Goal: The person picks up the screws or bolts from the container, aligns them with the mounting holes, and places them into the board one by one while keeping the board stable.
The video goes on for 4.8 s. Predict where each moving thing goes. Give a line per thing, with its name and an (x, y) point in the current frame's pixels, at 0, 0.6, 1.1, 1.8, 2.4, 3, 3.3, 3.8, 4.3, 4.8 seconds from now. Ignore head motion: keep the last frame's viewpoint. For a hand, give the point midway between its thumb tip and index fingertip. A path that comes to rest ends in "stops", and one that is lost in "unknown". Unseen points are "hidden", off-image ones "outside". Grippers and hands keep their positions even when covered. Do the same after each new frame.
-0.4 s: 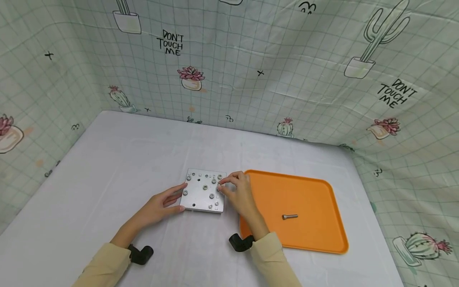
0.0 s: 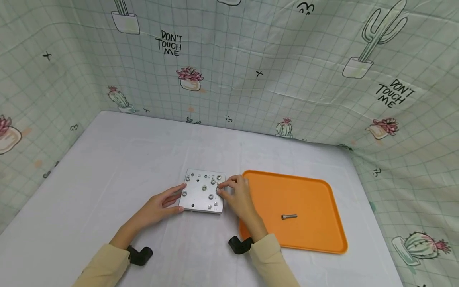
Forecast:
long silver socket-head bolt: (289, 216) (289, 216) (289, 216) (289, 216) (289, 216) (287, 215) (287, 216) (284, 217) (282, 214) (277, 208)
right hand: (220, 188) (227, 187) (254, 187) (282, 197) (285, 211) (283, 216) (283, 216) (283, 216) (282, 213) (277, 208)

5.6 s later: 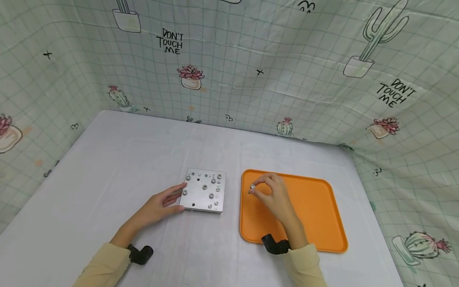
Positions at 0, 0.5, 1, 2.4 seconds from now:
long silver socket-head bolt: (252, 189) (229, 177) (212, 170) hidden
right hand: (253, 189) (232, 176) (215, 168) unknown

